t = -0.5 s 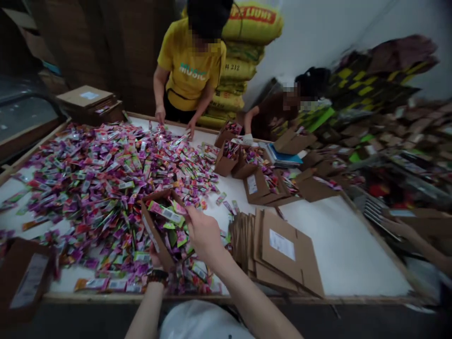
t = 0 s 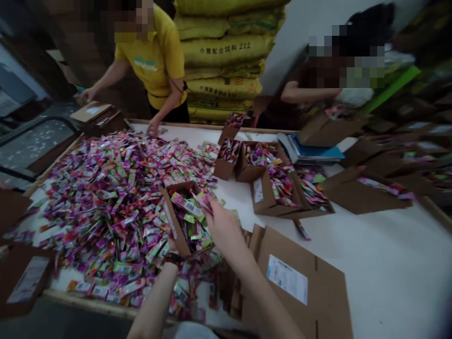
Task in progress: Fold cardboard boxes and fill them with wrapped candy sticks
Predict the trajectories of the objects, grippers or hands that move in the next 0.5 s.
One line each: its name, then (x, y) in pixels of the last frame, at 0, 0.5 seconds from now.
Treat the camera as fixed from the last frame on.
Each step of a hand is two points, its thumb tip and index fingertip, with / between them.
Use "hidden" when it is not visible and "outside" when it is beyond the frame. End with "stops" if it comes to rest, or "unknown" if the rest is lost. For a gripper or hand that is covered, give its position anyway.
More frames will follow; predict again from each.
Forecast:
open cardboard box filled with candy: (188, 219) (251, 189)
right hand: (202, 215)/(201, 200) (252, 199)/(265, 184)

